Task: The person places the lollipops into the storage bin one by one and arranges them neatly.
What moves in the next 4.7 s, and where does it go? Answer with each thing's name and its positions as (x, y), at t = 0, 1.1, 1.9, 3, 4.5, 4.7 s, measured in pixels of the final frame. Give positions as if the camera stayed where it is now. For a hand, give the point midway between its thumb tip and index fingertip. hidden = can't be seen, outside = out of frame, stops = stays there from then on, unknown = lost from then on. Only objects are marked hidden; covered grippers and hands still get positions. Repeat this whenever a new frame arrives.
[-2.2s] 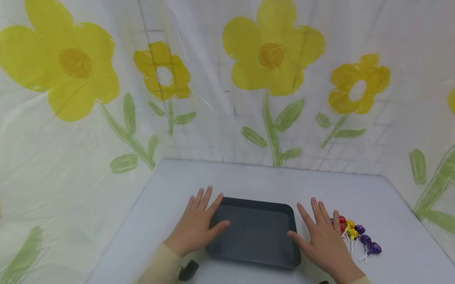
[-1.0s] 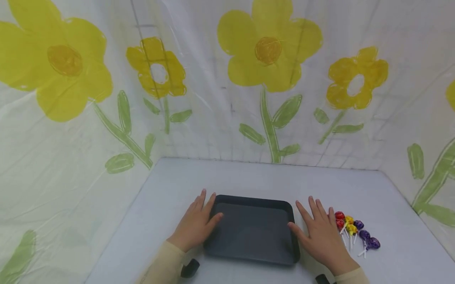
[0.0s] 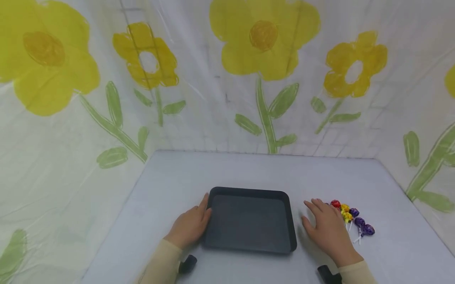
pink lollipop: (316, 194) (316, 194) hidden (314, 196) (291, 190) (287, 189)
right hand: (301, 211) (316, 220) (318, 202) (316, 202) (293, 193) (290, 193)

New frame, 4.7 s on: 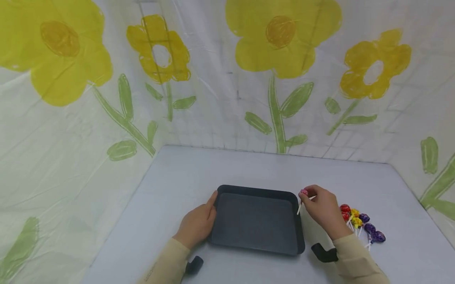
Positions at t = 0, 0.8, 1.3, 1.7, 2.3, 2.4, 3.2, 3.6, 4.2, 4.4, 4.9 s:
pink lollipop: (303, 194) (288, 195) (275, 191) (266, 190) (255, 192) (253, 192) (240, 197) (235, 198) (227, 197) stops
right hand: (298, 195) (282, 195) (269, 191) (261, 191) (250, 194) (249, 195) (236, 199) (232, 199) (224, 197) stops

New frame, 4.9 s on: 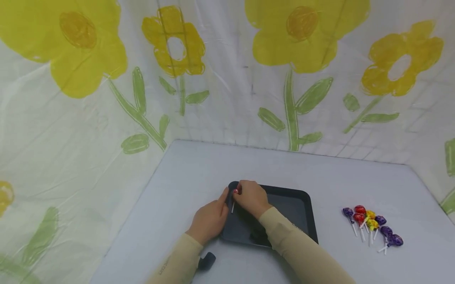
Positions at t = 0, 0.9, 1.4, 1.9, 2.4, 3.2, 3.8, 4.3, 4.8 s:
right hand: (234, 194) (234, 196) (235, 197) (240, 196) (247, 193) (265, 188) (279, 188) (294, 189) (303, 192)

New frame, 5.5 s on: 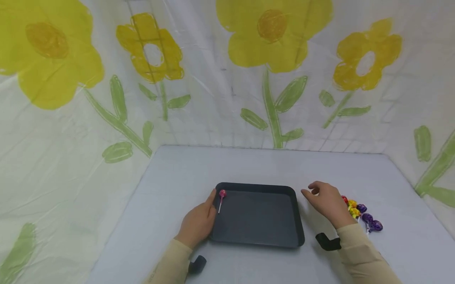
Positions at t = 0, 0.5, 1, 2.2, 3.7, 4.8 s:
purple lollipop: (332, 205) (332, 205) (332, 205) (330, 200) (316, 194) (300, 185)
right hand: (304, 191) (312, 194) (320, 200) (325, 201) (311, 195) (294, 186)

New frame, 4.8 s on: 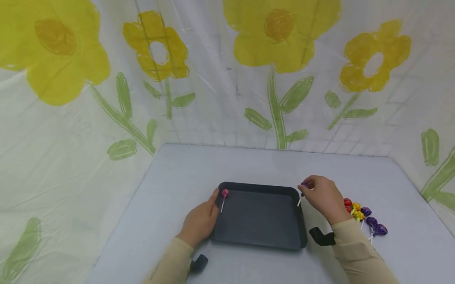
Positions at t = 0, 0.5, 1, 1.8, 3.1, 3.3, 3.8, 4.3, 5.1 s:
purple lollipop: (304, 186) (296, 185) (288, 185) (280, 188) (263, 189) (261, 190) (257, 191) (249, 193) (239, 194)
right hand: (298, 187) (290, 185) (282, 185) (275, 189) (259, 190) (257, 190) (251, 192) (244, 192) (233, 194)

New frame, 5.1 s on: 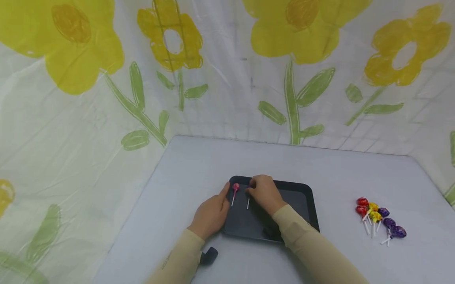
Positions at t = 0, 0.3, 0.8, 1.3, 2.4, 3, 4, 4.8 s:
right hand: (244, 189) (242, 188) (242, 187) (242, 189) (239, 189) (248, 188) (260, 186) (273, 185)

